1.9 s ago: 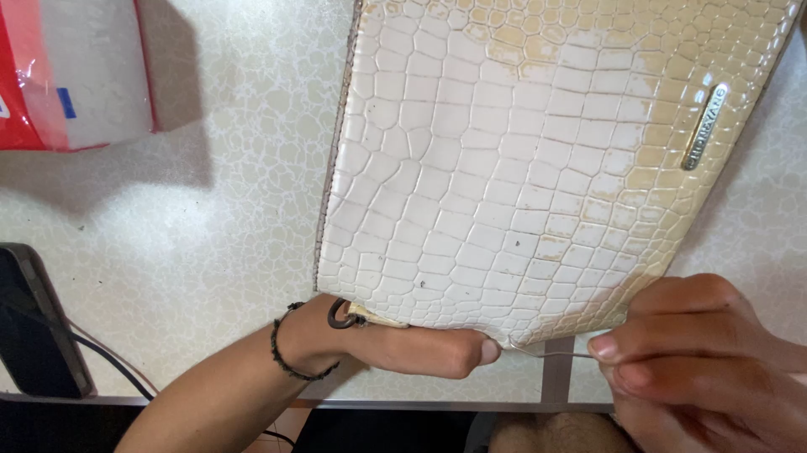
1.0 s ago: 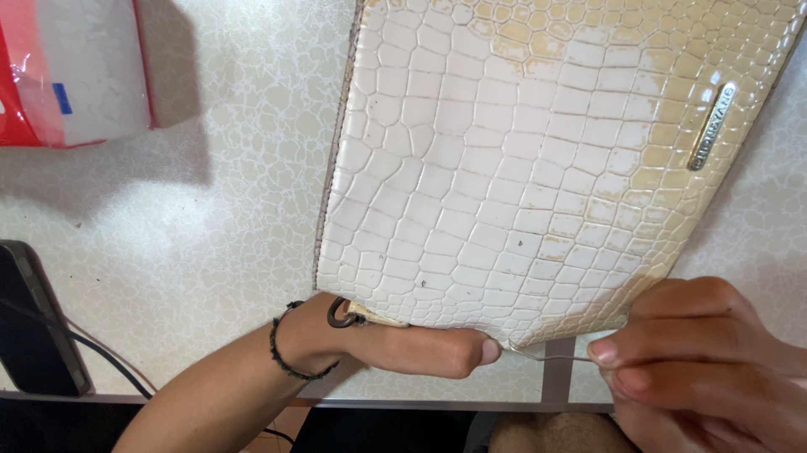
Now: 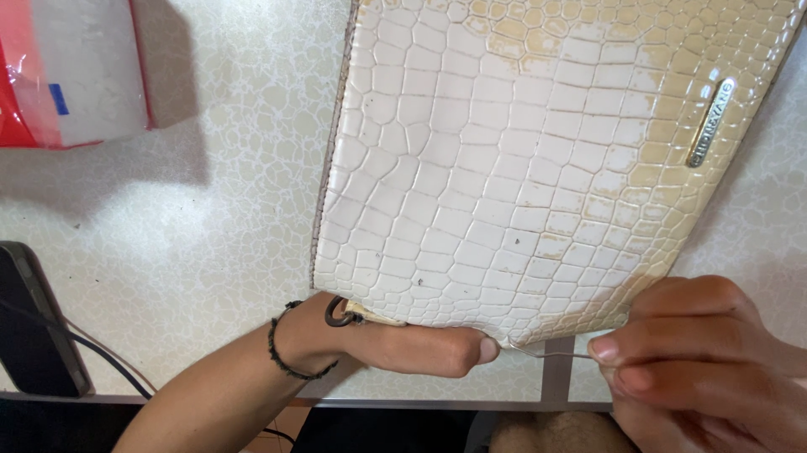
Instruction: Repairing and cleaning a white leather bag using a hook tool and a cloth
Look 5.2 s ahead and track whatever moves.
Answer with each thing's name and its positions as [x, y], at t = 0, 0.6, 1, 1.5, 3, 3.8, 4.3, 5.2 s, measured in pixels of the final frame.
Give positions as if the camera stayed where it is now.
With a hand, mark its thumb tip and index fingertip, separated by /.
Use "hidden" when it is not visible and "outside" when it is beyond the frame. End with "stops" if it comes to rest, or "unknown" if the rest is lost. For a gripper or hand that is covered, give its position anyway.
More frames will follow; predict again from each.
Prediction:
white and yellowed crocodile-pattern leather bag: [545, 99] [544, 99] [544, 99] [546, 99] [551, 83] [545, 96] [545, 103] [547, 107]
double-ended metal hook tool with white handle: [687, 367] [690, 372] [694, 370] [691, 368] [718, 406] [722, 376] [723, 378] [725, 385]
left hand: [490, 337]/[450, 321] [487, 336]/[443, 322] [490, 339]/[450, 323] [488, 339]/[448, 321] [518, 363]/[514, 345] [512, 355]/[504, 339] [512, 357]/[496, 344] [509, 358]/[507, 339]
right hand: [606, 379]/[632, 380] [614, 387]/[634, 385] [609, 389]/[628, 383] [606, 388]/[631, 386] [622, 384]/[635, 375] [605, 355]/[612, 345] [607, 365]/[615, 348] [604, 366]/[617, 350]

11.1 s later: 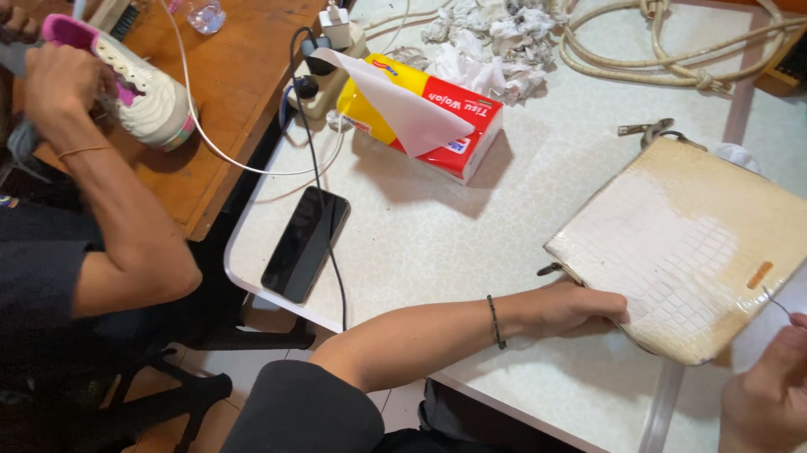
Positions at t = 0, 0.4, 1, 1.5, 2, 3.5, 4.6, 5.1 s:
white and yellowed crocodile-pattern leather bag: [687, 245] [659, 240] [663, 243] [660, 245] [667, 237] [634, 232] [638, 247] [623, 251]
double-ended metal hook tool with white handle: [799, 322] outside outside outside outside outside [793, 336] [724, 356]
left hand: [627, 318]/[617, 308] [602, 311]/[633, 288] [607, 316]/[639, 287] [604, 316]/[632, 296] [614, 312]/[638, 288] [582, 315]/[600, 289] [579, 339]/[552, 324] [578, 351]/[554, 343]
right hand: [804, 334]/[791, 320] [789, 321]/[796, 314] outside outside [801, 338]/outside [748, 323]/[796, 288] [706, 330]/[724, 321] [660, 350]/[681, 346]

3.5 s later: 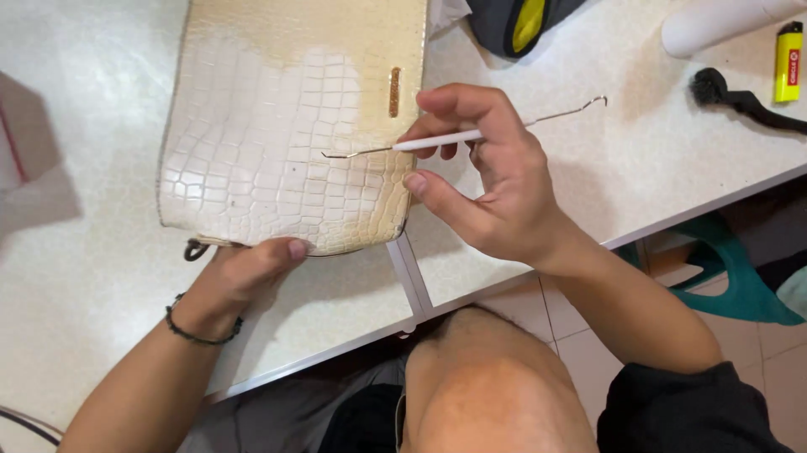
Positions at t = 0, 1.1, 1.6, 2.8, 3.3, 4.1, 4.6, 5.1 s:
white and yellowed crocodile-pattern leather bag: [296, 101] [333, 106] [353, 101] [381, 110] [386, 124] [356, 143] [346, 152] [346, 154]
double-ended metal hook tool with white handle: [456, 137] [439, 178] [441, 198] [424, 181] [446, 200] [370, 128] [365, 145] [364, 147]
left hand: [301, 246]/[318, 190] [335, 256]/[297, 264] [367, 244]/[345, 249] [394, 259]/[362, 284] [379, 254]/[366, 283] [313, 263]/[338, 235] [310, 273]/[345, 240] [311, 274]/[343, 244]
right hand: [410, 177]/[430, 101] [377, 216]/[382, 197] [397, 224]/[404, 213] [388, 211]/[399, 206] [401, 223]/[415, 218] [348, 190]/[346, 182] [350, 204]/[342, 193] [349, 208]/[340, 197]

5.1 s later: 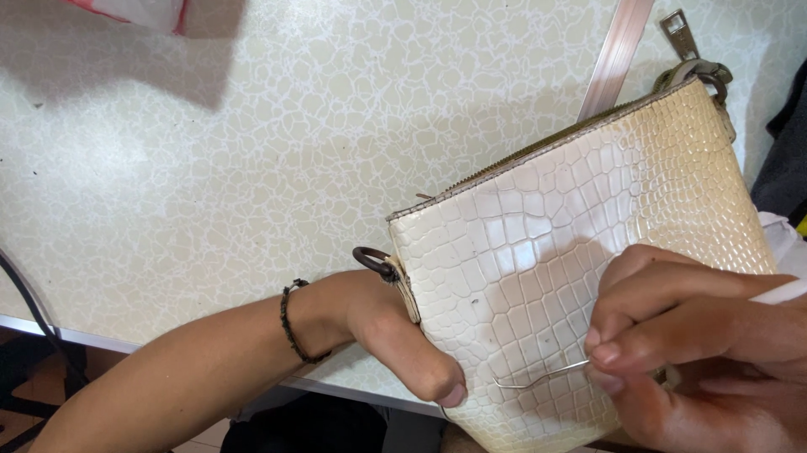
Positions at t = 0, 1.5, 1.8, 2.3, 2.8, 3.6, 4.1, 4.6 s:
right hand: [593, 368]/[601, 355] [597, 375]/[600, 356] [597, 377]/[602, 358] [604, 362]/[649, 333] [602, 358]/[606, 333] [598, 359]/[589, 319] stops

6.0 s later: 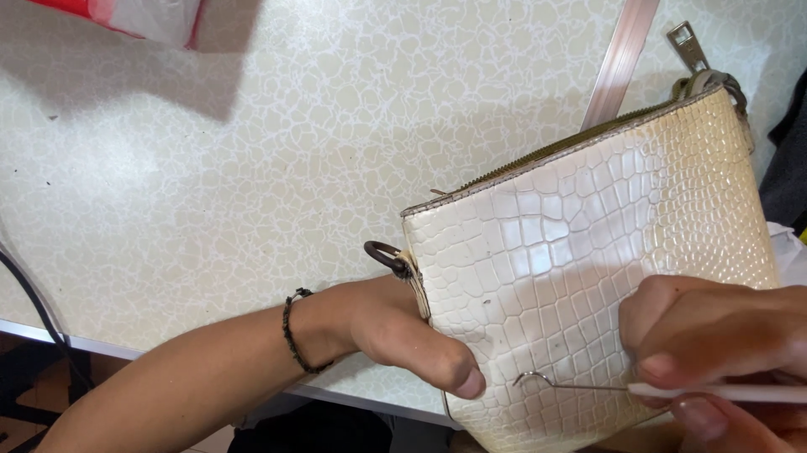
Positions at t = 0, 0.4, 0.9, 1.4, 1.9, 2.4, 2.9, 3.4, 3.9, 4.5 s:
double-ended metal hook tool with white handle: [738, 393] [716, 396] [714, 400] [711, 396] [720, 403] [715, 402] stops
right hand: [685, 406]/[649, 384] [659, 388]/[609, 378] [660, 401]/[608, 384] [656, 405]/[607, 389] [646, 414]/[606, 392] stops

